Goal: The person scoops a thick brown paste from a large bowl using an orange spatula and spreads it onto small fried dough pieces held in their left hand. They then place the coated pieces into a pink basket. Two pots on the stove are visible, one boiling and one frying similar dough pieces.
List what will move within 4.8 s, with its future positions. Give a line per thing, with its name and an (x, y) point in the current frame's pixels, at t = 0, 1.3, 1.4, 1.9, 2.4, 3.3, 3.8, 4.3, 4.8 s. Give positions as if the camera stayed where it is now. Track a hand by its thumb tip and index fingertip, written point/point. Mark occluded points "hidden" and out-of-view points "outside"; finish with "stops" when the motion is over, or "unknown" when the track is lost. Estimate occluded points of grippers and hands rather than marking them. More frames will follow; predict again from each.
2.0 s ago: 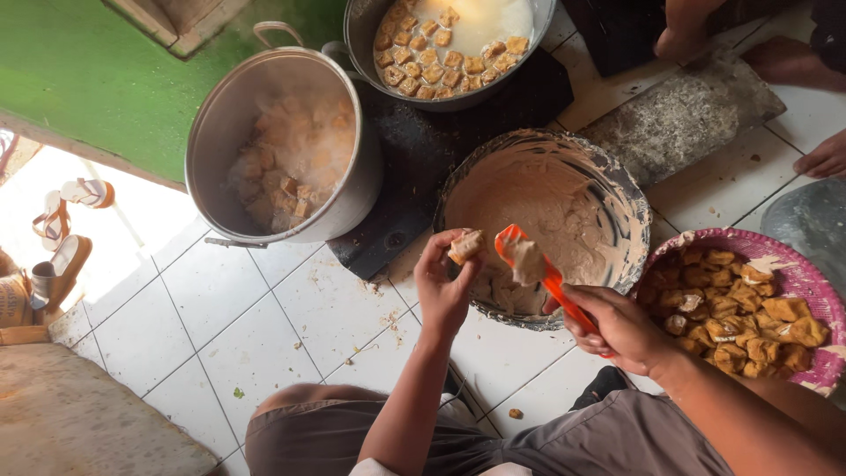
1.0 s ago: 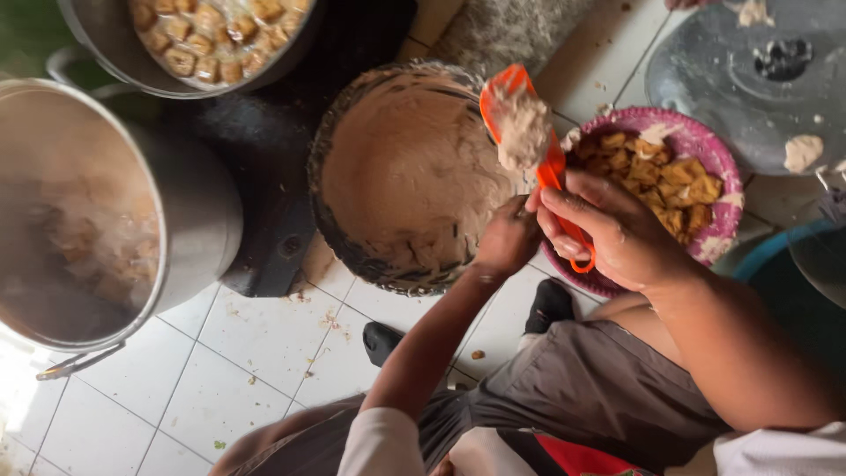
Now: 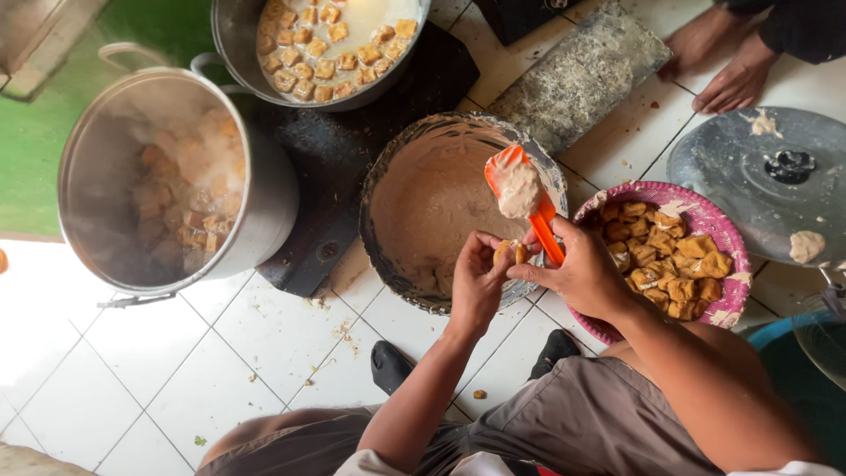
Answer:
orange spatula: (533, 208) (503, 227) (495, 237) (488, 244) (488, 241) (541, 211) (620, 181) (637, 193) (506, 256)
fried dough piece: (509, 254) (463, 245) (461, 252) (432, 253) (384, 250) (378, 175) hidden hidden hidden
left hand: (509, 245)/(502, 246) (454, 252)/(460, 247) (453, 255)/(458, 245) (440, 279)/(424, 244) (393, 255)/(373, 246) (387, 173)/(381, 169) (558, 272)/(562, 260) (592, 299)/(608, 277) (387, 297)/(394, 295)
right hand: (514, 269)/(528, 245) (515, 253)/(497, 261) (508, 257)/(497, 269) (504, 260)/(502, 239) (508, 255)/(505, 236) (551, 226)/(520, 241) (630, 208)/(588, 216) (645, 216)/(603, 220) (532, 261)/(528, 257)

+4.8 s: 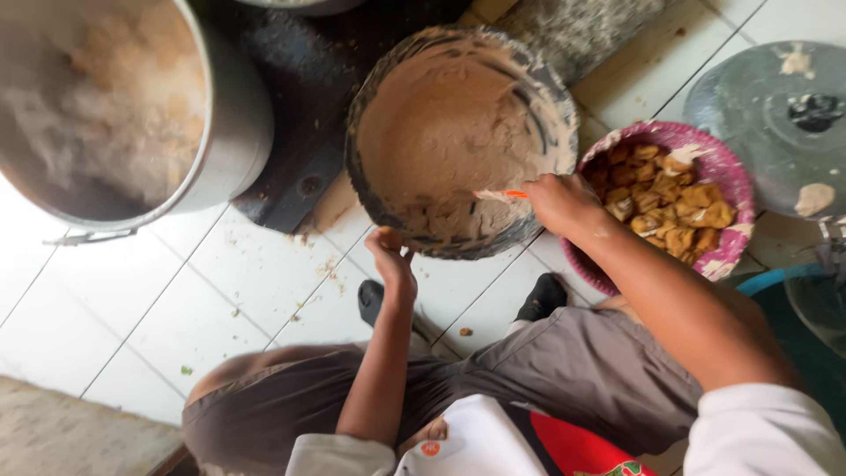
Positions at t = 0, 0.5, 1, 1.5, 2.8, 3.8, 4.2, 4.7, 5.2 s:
orange spatula: (513, 194) (487, 243) (477, 207) (525, 156) (483, 208) (509, 177) (539, 171) (589, 137) (597, 140)
fried dough piece: (389, 238) (382, 233) (416, 221) (498, 228) (423, 201) (388, 190) outside hidden hidden
left hand: (381, 232)/(389, 230) (368, 235)/(373, 227) (417, 225)/(407, 209) (482, 237)/(491, 223) (435, 220)/(422, 189) (396, 186)/(399, 183) (310, 39)/(305, 43) (570, 266)/(576, 255) (591, 229)/(591, 226)
right hand: (541, 201)/(537, 196) (511, 242)/(504, 240) (484, 241)/(491, 240) (515, 212)/(520, 198) (508, 222)/(505, 195) (532, 196)/(500, 211) (559, 187)/(526, 203) (608, 162)/(566, 174) (615, 166)/(575, 173)

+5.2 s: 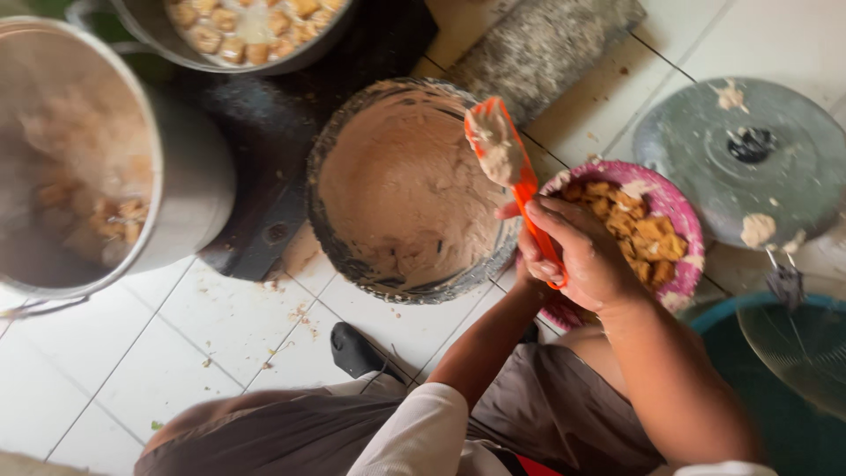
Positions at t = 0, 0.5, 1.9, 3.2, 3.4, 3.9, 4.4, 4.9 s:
orange spatula: (518, 182) (493, 197) (427, 248) (457, 217) (469, 216) (709, 147) (609, 206) (520, 210)
fried dough piece: hidden (475, 251) (358, 249) (331, 196) hidden hidden hidden hidden
left hand: (556, 246)/(556, 243) (488, 248)/(491, 250) (372, 264)/(362, 231) (334, 187)/(347, 190) (265, 127)/(264, 121) (369, 233)/(371, 220) (375, 248)/(380, 234) (490, 267)/(496, 249)
right hand: (538, 206)/(505, 214) (478, 261)/(494, 243) (449, 260)/(448, 235) (479, 239)/(455, 250) (485, 235)/(459, 249) (655, 185)/(656, 188) (621, 225)/(630, 219) (526, 260)/(526, 250)

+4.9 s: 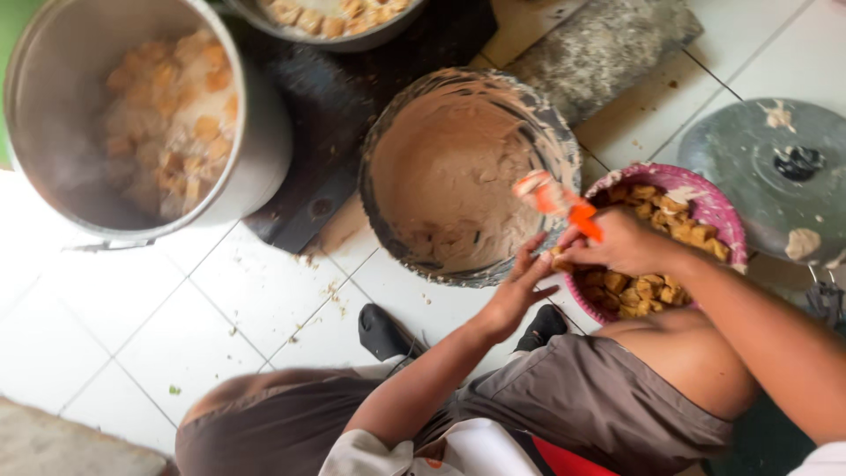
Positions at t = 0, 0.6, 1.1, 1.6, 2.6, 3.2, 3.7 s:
orange spatula: (568, 205) (468, 231) (483, 245) (519, 198) (510, 220) (516, 214) (484, 222)
fried dough piece: (559, 259) (434, 295) (426, 265) (497, 253) (460, 240) (400, 203) (419, 216)
left hand: (532, 256)/(537, 241) (425, 295)/(423, 286) (431, 263)/(426, 258) (489, 251)/(497, 246) (457, 263)/(447, 221) (411, 216)/(394, 185) (428, 222)/(413, 195)
right hand: (568, 255)/(566, 246) (476, 234)/(483, 235) (499, 269)/(496, 269) (512, 243)/(510, 243) (533, 237)/(528, 214) (535, 232)/(532, 210) (515, 247)/(502, 233)

